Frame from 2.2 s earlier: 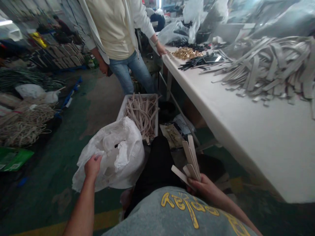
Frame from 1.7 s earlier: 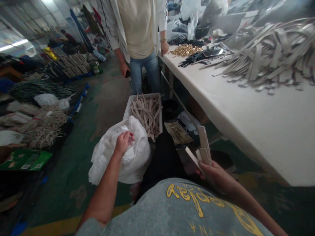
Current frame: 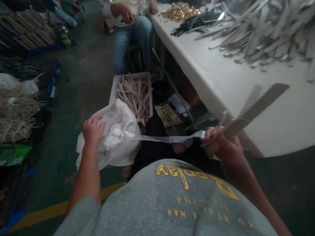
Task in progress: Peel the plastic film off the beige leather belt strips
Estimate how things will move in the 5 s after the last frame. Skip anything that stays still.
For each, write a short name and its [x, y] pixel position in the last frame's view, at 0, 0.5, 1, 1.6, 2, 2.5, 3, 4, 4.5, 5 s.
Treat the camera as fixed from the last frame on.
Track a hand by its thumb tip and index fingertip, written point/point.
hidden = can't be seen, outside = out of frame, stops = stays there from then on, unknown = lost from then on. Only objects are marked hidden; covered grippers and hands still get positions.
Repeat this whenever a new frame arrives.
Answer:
bunch of beige leather strips: [236, 126] [228, 132] [232, 126] [204, 128] [196, 126] [224, 134] [240, 143] [198, 139] [200, 139] [201, 138]
single beige leather strip: [198, 136] [197, 139] [200, 132] [187, 134] [186, 133] [198, 132] [217, 139] [193, 131] [185, 128] [187, 134]
clear plastic film sleeve: [165, 138] [164, 135] [160, 131] [162, 121] [166, 119] [181, 117] [195, 122] [185, 123] [181, 124] [179, 125]
left hand: [108, 125]/[106, 121] [191, 140]/[197, 145] [182, 128]/[180, 130] [176, 122]/[173, 125] [183, 128]/[180, 129] [202, 134]/[196, 135] [222, 145]/[214, 144] [196, 139]/[193, 137] [190, 134]/[186, 132] [190, 135]/[186, 133]
right hand: [219, 134]/[213, 137] [205, 147]/[199, 148] [208, 141]/[201, 145] [194, 141]/[194, 147] [191, 140]/[191, 144] [211, 145]/[204, 139] [228, 154]/[222, 144] [206, 147]/[198, 136] unknown

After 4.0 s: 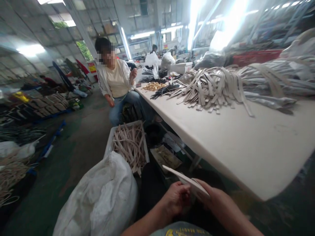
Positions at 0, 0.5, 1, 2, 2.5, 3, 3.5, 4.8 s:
bunch of beige leather strips: [191, 183] [192, 182] [194, 182] [181, 197] [198, 183] [216, 168] [214, 154] [209, 170]
single beige leather strip: [184, 174] [176, 172] [179, 179] [171, 168] [168, 163] [169, 189] [196, 196] [127, 134]
clear plastic film sleeve: [174, 166] [171, 167] [169, 170] [180, 179] [168, 163] [174, 197] [193, 219] [131, 139]
left hand: [188, 183]/[186, 181] [182, 178]/[178, 176] [181, 180]/[178, 178] [184, 184]/[183, 181] [155, 146]/[159, 148] [163, 151]/[165, 150] [197, 191]/[197, 183] [132, 143]/[129, 137]

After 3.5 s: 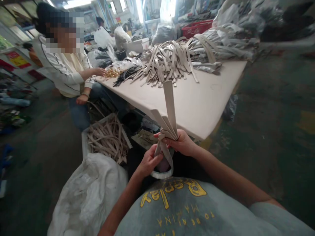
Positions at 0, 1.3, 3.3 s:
bunch of beige leather strips: [169, 121] [173, 135] [167, 146]
single beige leather strip: [162, 157] [97, 132] hidden
clear plastic film sleeve: [162, 173] [103, 135] hidden
left hand: [163, 154]/[165, 148] [106, 138]/[101, 134] [88, 179]/[88, 182]
right hand: [161, 140]/[156, 138] [165, 150]/[166, 150] [163, 161]/[168, 166]

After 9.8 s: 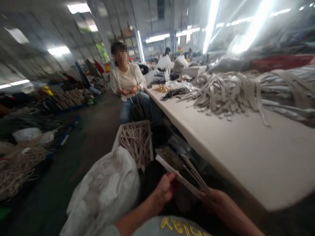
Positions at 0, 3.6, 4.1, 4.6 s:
bunch of beige leather strips: [198, 177] hidden hidden [206, 223]
clear plastic film sleeve: [167, 167] hidden hidden [188, 192]

